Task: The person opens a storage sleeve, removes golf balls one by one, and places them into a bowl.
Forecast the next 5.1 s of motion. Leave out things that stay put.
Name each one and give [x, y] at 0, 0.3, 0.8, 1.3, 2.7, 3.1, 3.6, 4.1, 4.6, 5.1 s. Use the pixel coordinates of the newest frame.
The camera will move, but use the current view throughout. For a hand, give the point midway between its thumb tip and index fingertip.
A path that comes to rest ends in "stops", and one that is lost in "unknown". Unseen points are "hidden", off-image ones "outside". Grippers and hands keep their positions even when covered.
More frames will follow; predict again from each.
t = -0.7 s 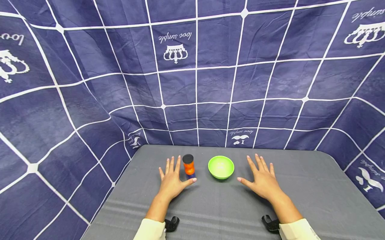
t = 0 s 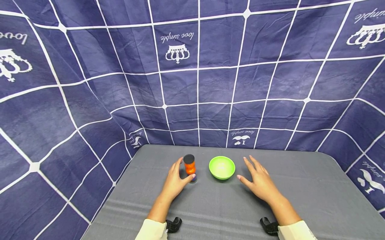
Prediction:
clear plastic storage sleeve: [191, 170] [190, 170] [191, 170] [196, 172] [208, 180] [208, 180] [208, 180] [204, 177] [202, 174] [200, 173]
black round cap: [189, 159] [189, 159] [190, 159] [201, 162] [221, 177] [222, 177] [221, 176] [227, 171] [234, 169] [241, 169]
orange golf ball: [190, 165] [190, 165] [190, 165] [199, 167] [214, 179] [214, 179] [214, 178] [210, 173] [207, 170] [204, 167]
orange golf ball: [191, 171] [190, 171] [191, 171] [195, 173] [207, 181] [206, 181] [206, 180] [203, 177] [201, 175] [199, 173]
left hand: [186, 168] [187, 169] [189, 170] [196, 172] [211, 182] [211, 182] [211, 181] [207, 177] [204, 175] [201, 173]
right hand: [241, 169] [238, 170] [234, 171] [227, 175] [218, 180] [219, 180] [219, 179] [225, 174] [232, 171] [239, 171]

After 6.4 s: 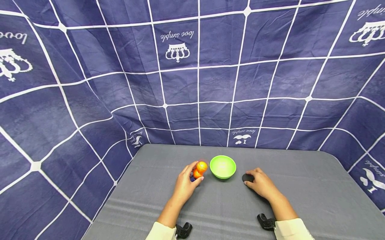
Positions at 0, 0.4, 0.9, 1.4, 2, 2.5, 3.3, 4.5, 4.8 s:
clear plastic storage sleeve: [199, 172] [198, 172] [198, 172] [201, 173] [206, 175] [205, 173] [203, 171] stops
orange golf ball: [202, 167] [201, 167] [202, 168] [206, 168] [214, 173] [215, 174] [222, 175] [224, 169] [224, 166]
orange golf ball: [197, 173] [197, 173] [198, 174] [200, 174] [206, 176] [204, 172] [211, 173] [202, 172] [201, 172]
blue golf ball: [193, 178] [193, 178] [193, 178] [195, 178] hidden hidden [203, 171] hidden hidden
left hand: [198, 172] [199, 172] [199, 173] [204, 172] [210, 176] [209, 176] [209, 175] [207, 175] [206, 174]
right hand: [246, 181] [246, 178] [244, 170] [233, 169] [223, 174] [219, 177] [221, 176] [223, 171] [223, 169]

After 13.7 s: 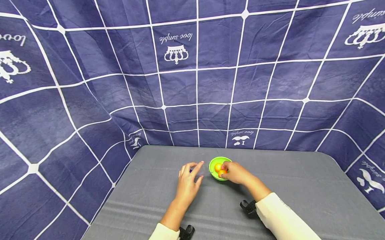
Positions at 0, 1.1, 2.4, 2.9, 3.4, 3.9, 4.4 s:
blue golf ball: [191, 171] [190, 171] hidden hidden [202, 168] [218, 172] [218, 172]
right hand: [221, 176] [220, 175] [222, 169] [217, 173] stops

